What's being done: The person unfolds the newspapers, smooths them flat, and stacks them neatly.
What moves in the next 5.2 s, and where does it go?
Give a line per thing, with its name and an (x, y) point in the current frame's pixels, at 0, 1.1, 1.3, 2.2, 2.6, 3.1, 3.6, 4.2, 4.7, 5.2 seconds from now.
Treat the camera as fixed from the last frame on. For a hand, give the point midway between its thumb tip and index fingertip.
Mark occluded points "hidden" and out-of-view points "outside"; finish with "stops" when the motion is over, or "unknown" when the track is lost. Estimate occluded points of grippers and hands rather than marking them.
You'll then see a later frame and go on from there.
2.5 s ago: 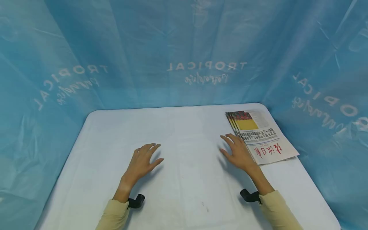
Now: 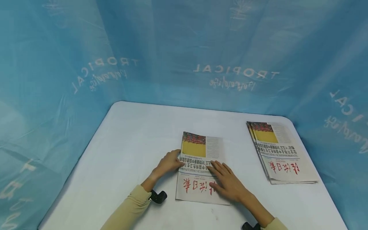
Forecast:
newspaper with red masthead and yellow picture: (202, 167) (200, 169) (200, 169) (199, 169) (196, 170) (192, 171) stops
left hand: (184, 158) (193, 138) (193, 139) (185, 137) (184, 145) (173, 149) (170, 145) (163, 146) (161, 152) (159, 153)

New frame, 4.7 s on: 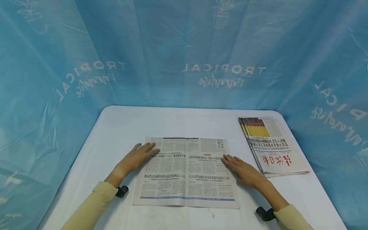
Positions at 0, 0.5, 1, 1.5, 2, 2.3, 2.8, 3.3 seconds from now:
right hand: (228, 165) (228, 165) (228, 166) (228, 166) (228, 166) (226, 165) (229, 163) (237, 154)

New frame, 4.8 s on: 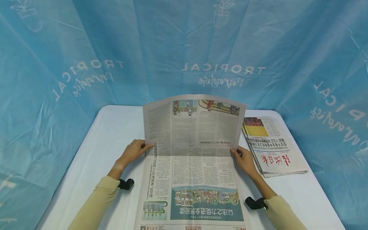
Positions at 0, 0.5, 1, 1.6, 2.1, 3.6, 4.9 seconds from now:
left hand: (154, 147) (153, 148) (154, 150) (153, 148) (184, 145) (225, 142) (192, 137)
right hand: (232, 149) (230, 150) (232, 152) (234, 164) stops

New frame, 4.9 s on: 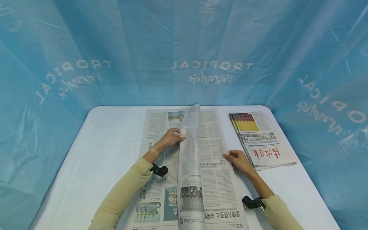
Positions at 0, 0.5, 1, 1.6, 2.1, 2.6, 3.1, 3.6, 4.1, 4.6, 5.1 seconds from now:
newspaper with red masthead and yellow picture: (186, 162) (185, 162) (183, 162) (181, 163) (180, 163) (178, 162) (174, 162) (168, 162) (162, 162) (158, 162) (156, 162)
left hand: (184, 135) (163, 138) (149, 143) (139, 146) (132, 153) (122, 154) (111, 154) (98, 153) (84, 153) (77, 152) (66, 155)
right hand: (226, 158) (226, 157) (227, 156) (229, 156) (233, 156) (236, 155) (238, 153) (240, 152) stops

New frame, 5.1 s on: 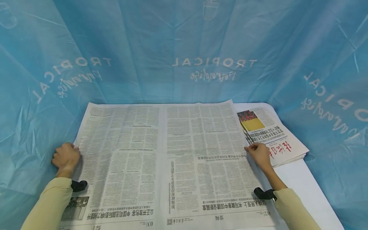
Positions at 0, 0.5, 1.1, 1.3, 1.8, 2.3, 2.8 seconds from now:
left hand: (73, 150) (72, 150) (74, 146) (90, 139) (151, 137) (186, 146) (195, 152)
right hand: (249, 149) (249, 150) (250, 150) (253, 149) (265, 151) (268, 157) (265, 160)

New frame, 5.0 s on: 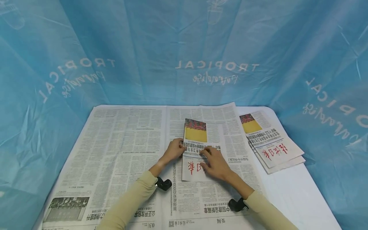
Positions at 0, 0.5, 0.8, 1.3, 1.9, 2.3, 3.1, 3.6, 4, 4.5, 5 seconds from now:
newspaper with red masthead and yellow picture: (204, 150) (194, 153) (192, 155) (192, 155) (191, 155) (191, 154) (190, 155) (190, 155) (191, 157) (183, 159) (181, 163)
left hand: (186, 144) (173, 146) (171, 140) (175, 128) (177, 129) (173, 124) (173, 128) (170, 130) (170, 133) (165, 141) (150, 145)
right hand: (200, 160) (209, 160) (209, 162) (208, 163) (209, 163) (215, 151) (212, 158) (209, 158) (210, 158) (209, 158) (218, 157)

